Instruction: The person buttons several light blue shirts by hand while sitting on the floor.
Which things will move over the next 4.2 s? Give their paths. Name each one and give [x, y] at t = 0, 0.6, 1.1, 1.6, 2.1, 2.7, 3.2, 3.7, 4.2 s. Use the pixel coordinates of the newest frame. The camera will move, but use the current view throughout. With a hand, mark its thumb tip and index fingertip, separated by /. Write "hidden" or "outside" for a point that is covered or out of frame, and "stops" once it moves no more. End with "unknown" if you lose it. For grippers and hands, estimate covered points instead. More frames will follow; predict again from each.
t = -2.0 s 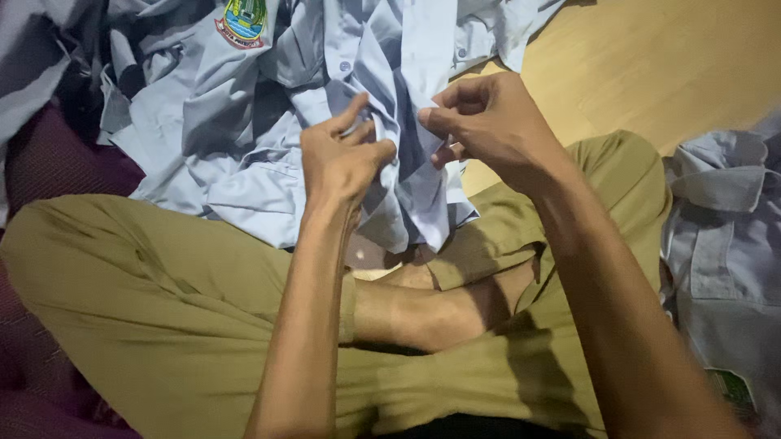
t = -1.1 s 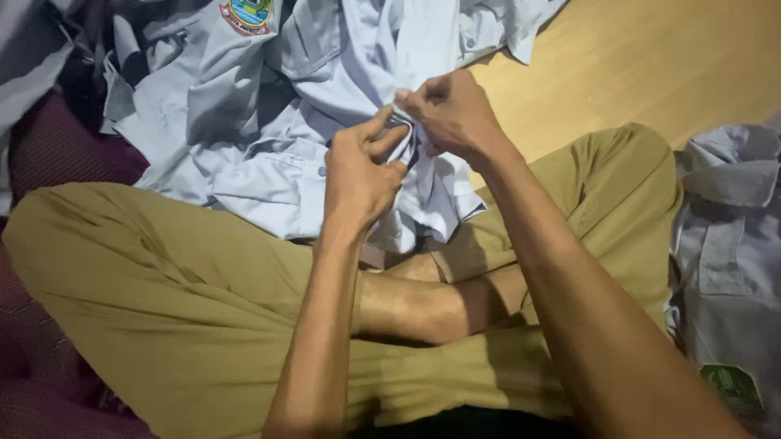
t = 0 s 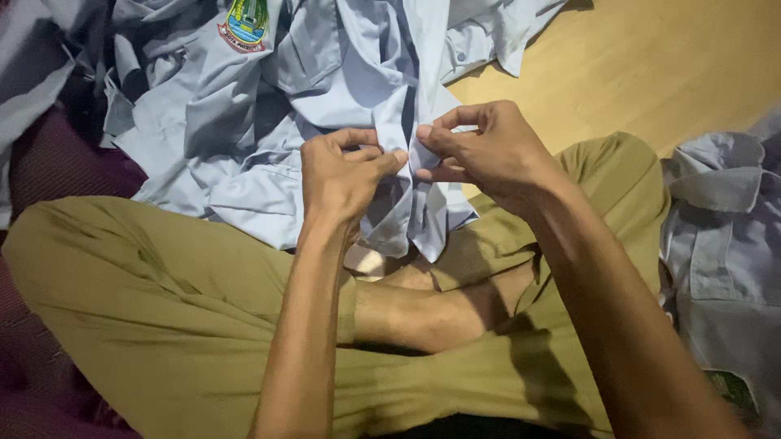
light blue button-up shirt with badges: [345, 63] [348, 66] [346, 71] [346, 68] [349, 64] [343, 15] [344, 15] [346, 17] [346, 22]
left hand: [401, 159]/[381, 143] [394, 128]/[381, 131] [401, 119]/[395, 140] [399, 123]/[399, 147] [403, 120]/[399, 148] [398, 78]/[401, 99] [395, 75]/[396, 81] [395, 78]/[396, 90] [388, 90]/[394, 96]
right hand: [417, 134]/[423, 143] [418, 123]/[428, 143] [422, 123]/[429, 148] [408, 131]/[423, 133] [412, 118]/[422, 139] [402, 83]/[408, 87] [408, 61]/[412, 75] [402, 71]/[406, 81] [420, 81]/[405, 91]

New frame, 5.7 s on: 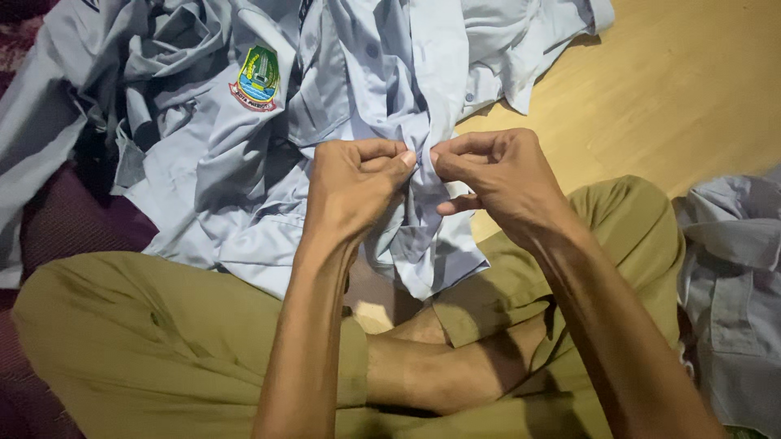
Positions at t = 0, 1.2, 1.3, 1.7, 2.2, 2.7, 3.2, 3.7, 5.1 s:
left hand: [408, 163]/[410, 154] [411, 165]/[415, 167] [414, 167]/[416, 172] [420, 158]/[421, 168] [418, 172]/[419, 174] [442, 204]/[442, 192] [421, 147]/[413, 187] [412, 141]/[419, 140] [406, 182]/[401, 169]
right hand: [427, 157]/[431, 158] [432, 158]/[432, 164] [425, 161]/[429, 170] [434, 159]/[439, 168] [436, 164]/[432, 169] [440, 129]/[457, 128] [450, 157]/[445, 138] [425, 139]/[435, 149] [429, 182]/[433, 190]

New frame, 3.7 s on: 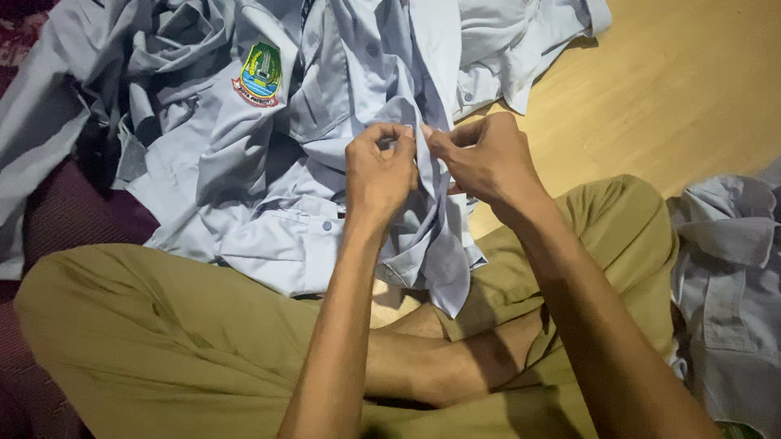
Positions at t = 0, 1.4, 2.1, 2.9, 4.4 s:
left hand: [410, 137]/[417, 137] [404, 177]/[399, 165] [414, 160]/[405, 151] [389, 145]/[394, 145] [410, 149]/[417, 151]
right hand: [423, 135]/[433, 146] [427, 177]/[431, 186] [419, 147]/[424, 154] [423, 137]/[432, 136] [420, 140]/[419, 142]

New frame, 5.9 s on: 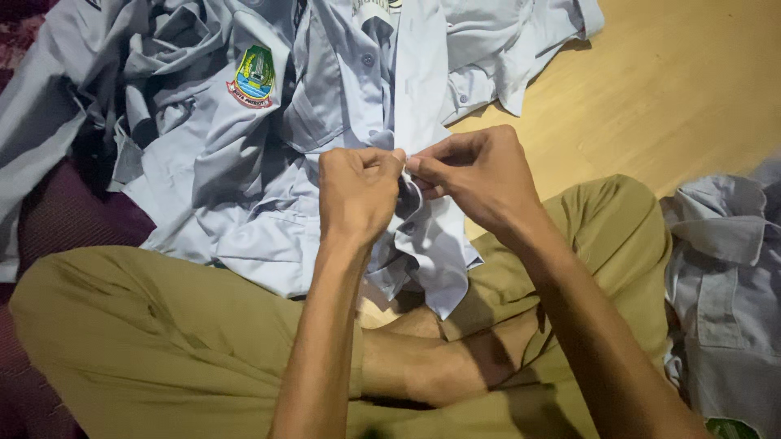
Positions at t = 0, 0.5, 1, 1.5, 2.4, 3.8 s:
left hand: [397, 160]/[405, 167] [400, 157]/[406, 172] [401, 160]/[407, 171] [404, 158]/[410, 162] [394, 160]/[396, 159] [387, 153]/[384, 160]
right hand: [410, 168]/[408, 166] [409, 160]/[420, 170] [416, 162]/[420, 173] [424, 154]/[423, 160] [410, 156]/[413, 157] [395, 139]/[409, 127]

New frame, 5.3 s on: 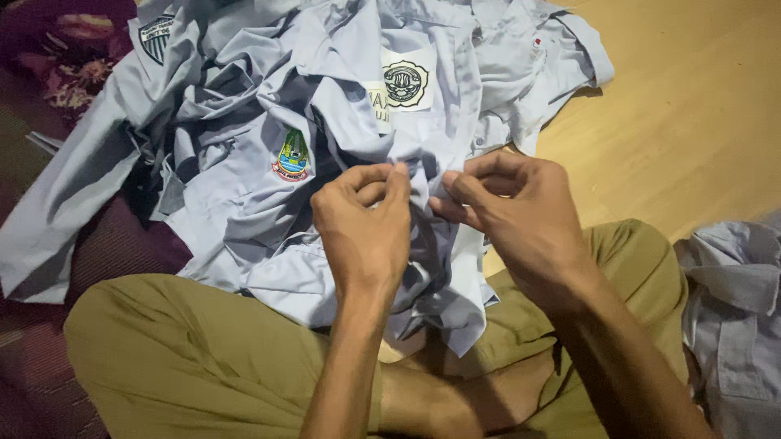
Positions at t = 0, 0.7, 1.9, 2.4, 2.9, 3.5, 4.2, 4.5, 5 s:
left hand: [402, 164]/[402, 179] [395, 163]/[387, 167] [427, 179]/[430, 183] [432, 185]/[437, 193] [426, 180]/[432, 188] [430, 187]/[435, 191] [438, 175]/[441, 187] [436, 185]/[433, 192] [422, 178]/[429, 187]
right hand: [441, 172]/[453, 187] [463, 167]/[474, 169] [449, 183]/[453, 183] [447, 182]/[455, 179] [452, 186]/[447, 183] [451, 186]/[450, 187] [439, 188]/[447, 187] [437, 189]/[444, 192] [446, 190]/[447, 189]

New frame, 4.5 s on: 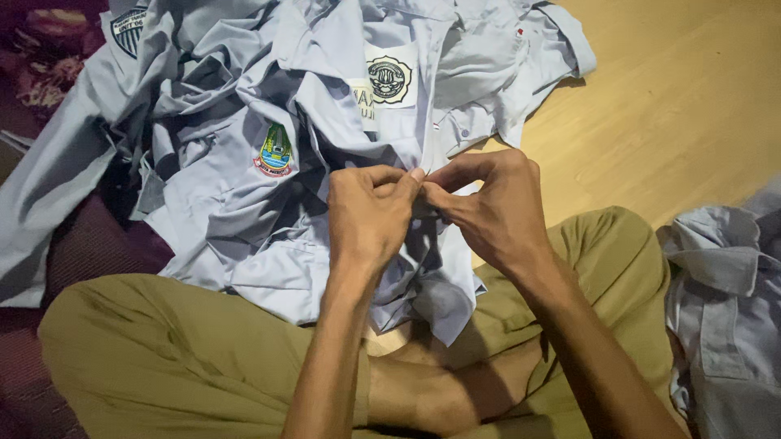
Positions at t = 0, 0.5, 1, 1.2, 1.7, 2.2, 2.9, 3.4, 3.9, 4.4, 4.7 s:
light blue button-up shirt with badges: [351, 139] [352, 138] [352, 138] [352, 138] [352, 138] [352, 146] [356, 143] [362, 152] [361, 139] stops
left hand: [418, 174]/[416, 182] [404, 168]/[412, 178] [415, 176]/[417, 179] [410, 178]/[413, 179] [412, 182]/[417, 178] [416, 203]/[411, 191] [385, 180]/[389, 168] [382, 194]/[365, 187] [412, 167]/[412, 166] [401, 155]/[397, 149] [401, 156]/[400, 152]
right hand: [419, 178]/[426, 182] [427, 179]/[429, 178] [422, 169]/[431, 164] [424, 171]/[431, 169] [425, 178]/[428, 177] [422, 186]/[435, 177] [417, 154]/[408, 170] [414, 187]/[424, 177] [424, 164]/[416, 142] [447, 162]/[451, 152] [424, 184]/[453, 160]

